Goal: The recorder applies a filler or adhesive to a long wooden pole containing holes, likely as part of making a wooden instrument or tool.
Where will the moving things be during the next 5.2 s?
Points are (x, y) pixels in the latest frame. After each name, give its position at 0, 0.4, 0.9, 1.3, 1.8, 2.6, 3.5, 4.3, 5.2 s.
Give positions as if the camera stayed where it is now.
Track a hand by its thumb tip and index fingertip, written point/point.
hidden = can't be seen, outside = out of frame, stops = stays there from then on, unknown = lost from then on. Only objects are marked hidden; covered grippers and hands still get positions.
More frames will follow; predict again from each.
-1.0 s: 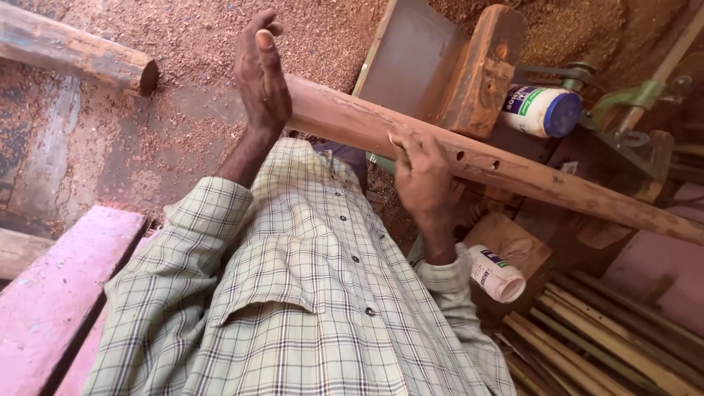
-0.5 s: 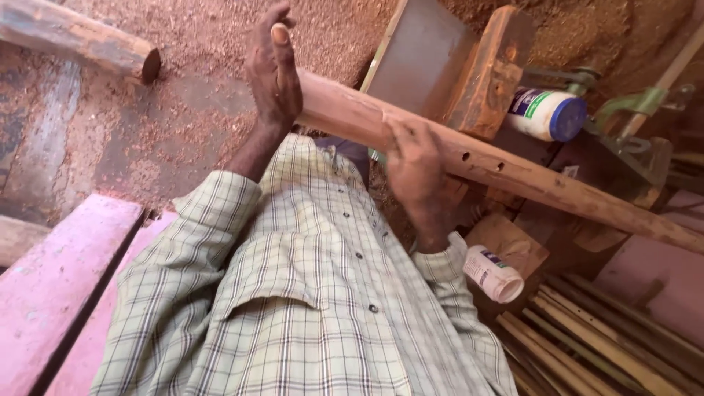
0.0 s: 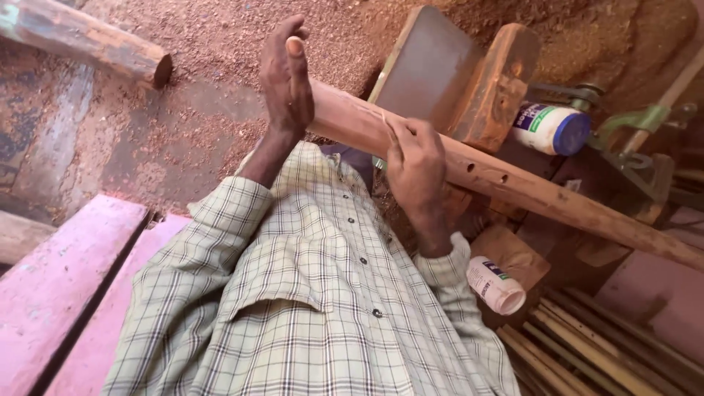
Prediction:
long tapered wooden pole with holes: (504, 181) (503, 181) (495, 183) (487, 179) (489, 180) (495, 188) (506, 184) (513, 178) (520, 174)
left hand: (291, 49)/(297, 18) (290, 49)/(295, 17) (288, 47)/(291, 15) (277, 48)/(282, 10) (268, 52)/(269, 9) (270, 49)/(273, 10) (279, 43)/(284, 8) (285, 38)/(291, 4) (291, 36)/(302, 11)
right hand: (384, 137)/(385, 118) (381, 120)/(378, 105) (363, 121)/(353, 104) (346, 106)/(339, 92) (337, 92)/(327, 84) (405, 123)/(393, 127) (436, 141)/(433, 142) (458, 131)/(448, 125) (452, 170)/(456, 155)

